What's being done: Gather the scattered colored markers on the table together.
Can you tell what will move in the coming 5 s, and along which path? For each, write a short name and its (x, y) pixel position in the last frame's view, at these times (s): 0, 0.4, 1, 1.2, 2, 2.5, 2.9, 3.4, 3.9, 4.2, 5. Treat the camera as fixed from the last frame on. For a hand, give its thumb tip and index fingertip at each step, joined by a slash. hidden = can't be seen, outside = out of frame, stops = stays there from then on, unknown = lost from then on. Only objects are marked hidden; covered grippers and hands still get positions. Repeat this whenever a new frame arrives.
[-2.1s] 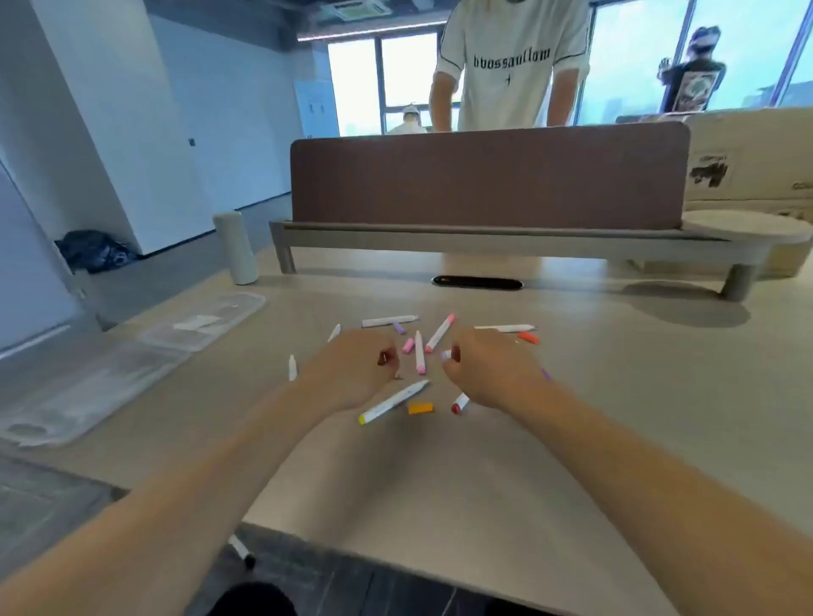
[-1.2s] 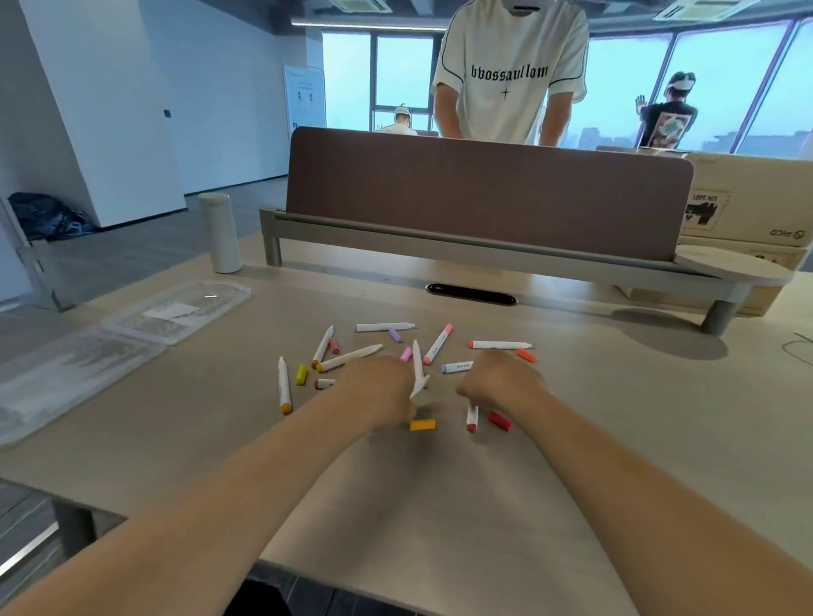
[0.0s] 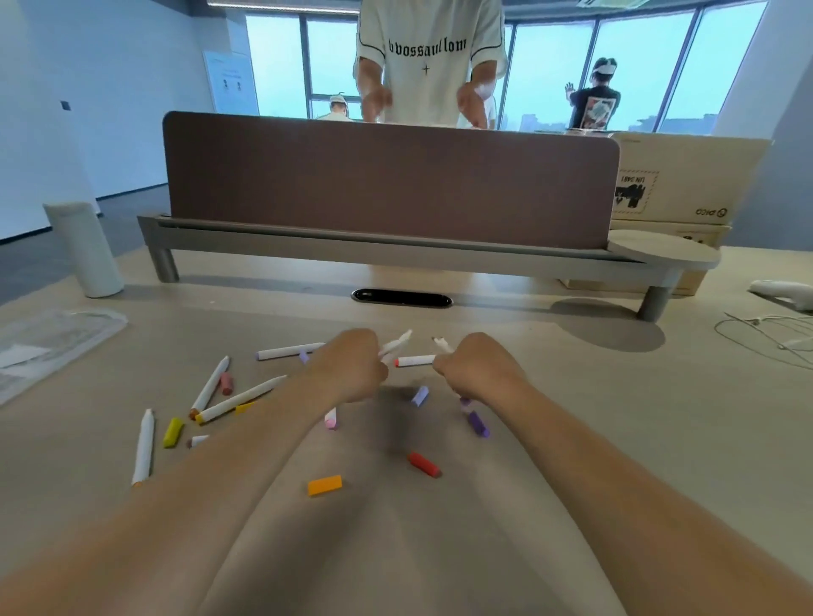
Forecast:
white marker with yellow end: (387, 347) (359, 320) (370, 342) (375, 341) (258, 340) (250, 370) (262, 377) (190, 370) (134, 407) (142, 417) (128, 379)
white marker with red end: (447, 349) (426, 322) (406, 334) (402, 340) (316, 351) (314, 363) (312, 355) (268, 362) (213, 394) (221, 395) (238, 388)
white marker with purple end: (462, 394) (430, 320) hidden hidden hidden hidden hidden hidden hidden hidden hidden
white marker with periwinkle end: (393, 344) (359, 314) hidden hidden hidden hidden hidden hidden hidden hidden hidden
white marker with coral pink cap: (356, 366) (356, 366) (363, 366) (376, 348) hidden hidden hidden (205, 366) (123, 423) (121, 419) (117, 408)
white marker with pink end: (332, 417) (332, 417) (332, 417) (332, 417) (332, 417) (331, 405) (329, 408) (303, 424) hidden hidden hidden
white marker with golden yellow end: (241, 399) (241, 399) (241, 399) (241, 399) (241, 399) (251, 393) (262, 387) hidden hidden hidden hidden
white marker with amber end: (144, 447) (144, 447) (144, 447) (144, 447) (144, 447) (144, 447) (144, 447) (144, 447) (144, 447) (122, 482) hidden
white marker with brown end: (199, 441) (199, 441) (199, 441) (199, 441) (199, 441) (199, 441) (199, 441) (199, 441) (199, 441) (236, 445) (260, 441)
left hand: (376, 366)/(371, 369) (351, 339)/(348, 339) (362, 365)/(353, 363) (359, 367)/(357, 359) (248, 362)/(245, 359) (229, 394)/(231, 375) (244, 390)/(242, 379) (176, 389)/(170, 389) (109, 454)/(118, 478) (128, 449)/(114, 471) (127, 411)/(113, 422)
right hand: (447, 366)/(455, 379) (445, 349)/(436, 349) (407, 349)/(418, 350) (410, 367)/(420, 363) (314, 394)/(327, 397) (325, 383)/(337, 383) (334, 382)/(338, 385) (295, 410)/(302, 411) (253, 416)/(260, 405) (259, 417)/(268, 418) (267, 421)/(265, 413)

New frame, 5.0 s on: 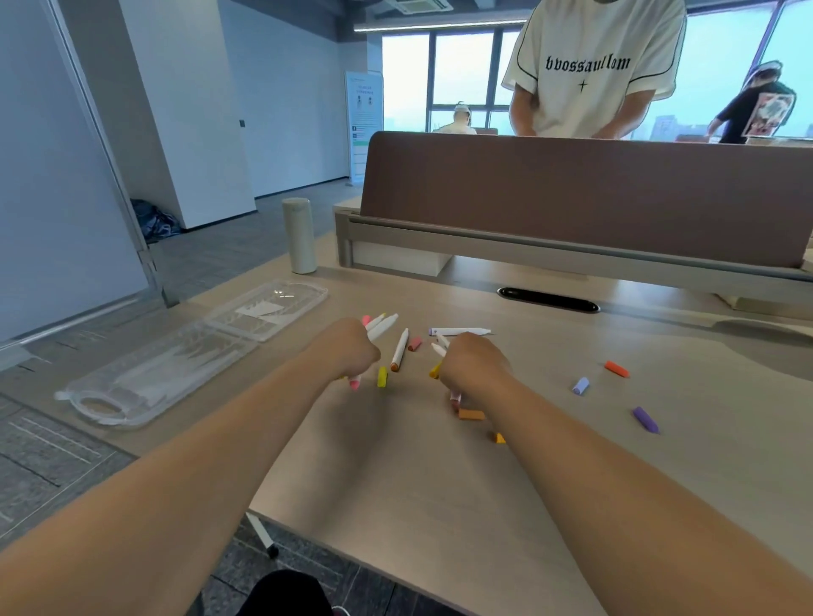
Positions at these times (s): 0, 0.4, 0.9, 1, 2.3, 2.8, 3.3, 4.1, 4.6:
white marker with yellow end: (377, 329) (398, 317) (410, 329) (409, 327) (494, 301) (717, 373) (776, 422) (746, 441) (748, 433)
white marker with red end: (442, 349) (467, 317) (469, 308) (469, 307) (548, 319) (770, 383) outside outside hidden
white marker with coral pink cap: (362, 349) hidden hidden hidden (484, 325) (711, 399) (792, 434) (801, 455) (801, 455)
white marker with pink end: hidden hidden hidden hidden (553, 356) (785, 429) outside outside outside
white marker with brown end: (455, 394) (470, 349) hidden hidden hidden hidden hidden hidden hidden
white marker with lavender end: (460, 331) (460, 331) (460, 331) (450, 329) (548, 307) hidden hidden hidden hidden
left hand: (365, 353)/(357, 359) (379, 344)/(374, 347) (404, 342)/(411, 313) (400, 346)/(402, 335) (493, 323)/(485, 324) (712, 406)/(714, 423) (781, 442)/(774, 443) (787, 434)/(766, 432) (805, 420)/(800, 425)
right hand: (455, 380)/(453, 374) (471, 348)/(478, 351) (471, 331)/(474, 338) (470, 331)/(474, 338) (540, 340)/(539, 344) (758, 403)/(755, 405) outside outside outside

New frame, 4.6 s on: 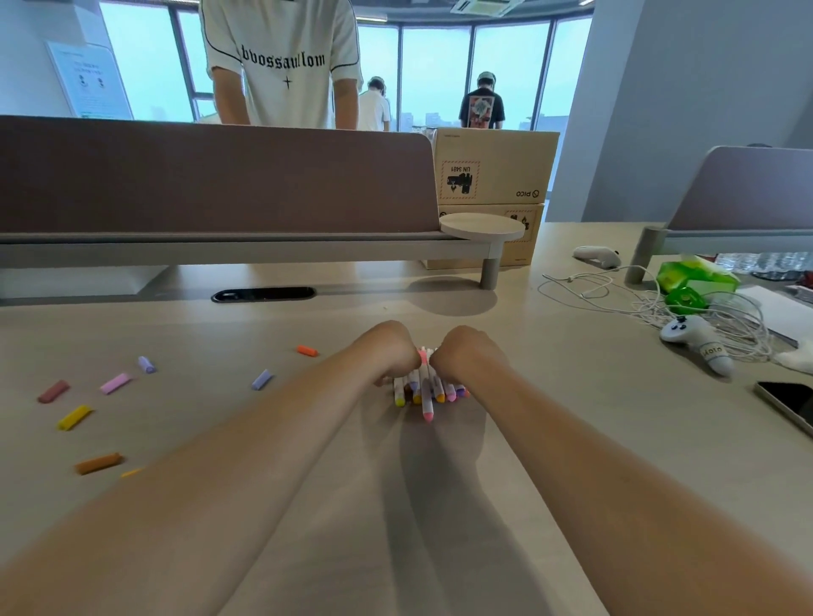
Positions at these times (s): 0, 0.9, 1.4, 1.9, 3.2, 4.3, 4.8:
amber marker cap: (132, 471) (132, 471) (172, 433) hidden hidden hidden hidden
left hand: (416, 355)/(406, 361) (165, 446)/(148, 447) (171, 429)/(146, 443) (249, 373)/(239, 380) (240, 361)/(249, 363) (111, 466)/(96, 456) outside/(1, 411)
right hand: (443, 362)/(445, 376) (233, 433)/(250, 442) (266, 393)/(259, 403) (317, 386)/(320, 380) (311, 353)/(307, 332) (159, 404)/(162, 386) (102, 406)/(103, 400)

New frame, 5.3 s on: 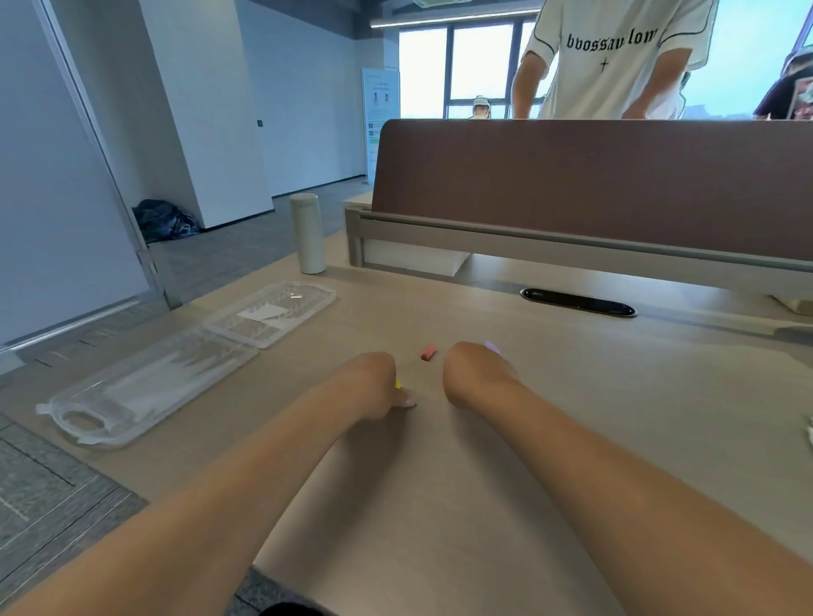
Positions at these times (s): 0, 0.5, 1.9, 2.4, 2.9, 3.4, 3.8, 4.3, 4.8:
lemon yellow marker cap: (398, 384) (417, 358) hidden hidden hidden hidden hidden hidden hidden
rust red marker cap: (429, 353) (429, 353) (452, 358) (456, 360) (463, 355) (478, 357) (482, 353) hidden hidden
left hand: (412, 393)/(379, 390) (409, 366)/(402, 366) (447, 353)/(438, 350) (449, 355)/(443, 355) (459, 360)/(454, 355) (472, 360)/(468, 356) (476, 357)/(478, 358) (491, 349)/(488, 351) (493, 356)/(482, 360)
right hand: (456, 381)/(449, 387) (467, 384)/(460, 364) (482, 363)/(477, 358) (489, 370)/(489, 362) (499, 373)/(492, 360) (512, 370)/(498, 331) (516, 360)/(509, 341) (519, 356)/(516, 346) (520, 369)/(520, 357)

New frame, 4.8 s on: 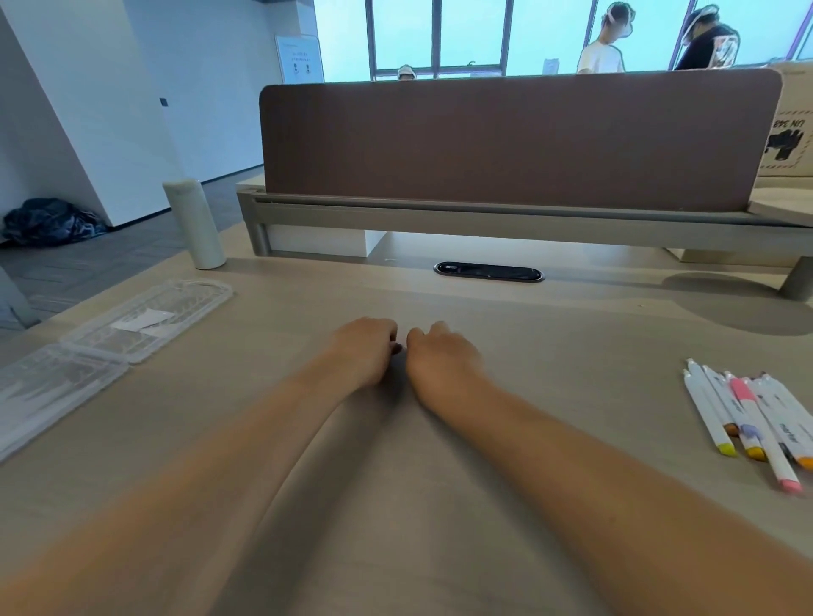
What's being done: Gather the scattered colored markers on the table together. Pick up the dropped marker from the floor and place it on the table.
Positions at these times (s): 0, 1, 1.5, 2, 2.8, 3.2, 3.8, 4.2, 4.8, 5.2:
rust red marker cap: hidden hidden (747, 538) (780, 534) hidden hidden outside hidden hidden hidden
left hand: (396, 339)/(387, 344) (526, 369)/(515, 393) (758, 475)/(720, 497) (779, 491)/(772, 497) outside/(783, 471) (599, 351)/(586, 364) (252, 568)/(255, 587) unknown
right hand: (421, 350)/(422, 337) (590, 400)/(582, 376) outside outside unknown

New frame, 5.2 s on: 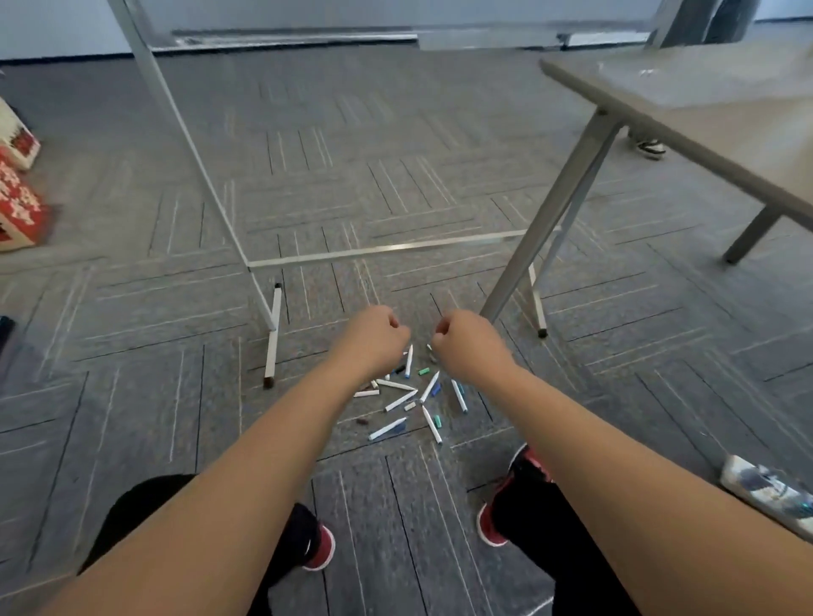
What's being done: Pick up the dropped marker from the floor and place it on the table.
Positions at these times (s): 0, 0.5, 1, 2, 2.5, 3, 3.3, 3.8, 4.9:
white marker with navy end: (387, 429) (387, 429) (397, 425) (400, 394) (398, 382) (419, 378) (431, 380) (426, 379) (411, 356)
white marker with blue end: (432, 424) (432, 424) (425, 410) (424, 382) (422, 377) (453, 369) (453, 379) (448, 382) (435, 350)
white marker with gray end: (401, 400) (401, 400) (401, 400) (408, 396) (400, 385) (422, 372) hidden hidden hidden
white marker with teal end: (459, 396) (459, 396) (459, 396) (459, 396) (459, 396) (455, 371) hidden hidden hidden
left hand: (402, 326)/(399, 342) (392, 388)/(392, 393) (386, 421)/(386, 418) (396, 400)/(394, 392) (398, 388)/(395, 386) (417, 381)/(415, 384) (430, 381)/(427, 383) (426, 380)/(424, 381) (404, 360)/(407, 361)
right hand: (439, 335)/(438, 343) (434, 385)/(431, 389) (435, 414)/(433, 413) (425, 389)/(427, 392) (429, 385)/(429, 388) (456, 378)/(456, 380) (464, 386)/(462, 384) (454, 390)/(456, 392) (449, 358)/(446, 350)

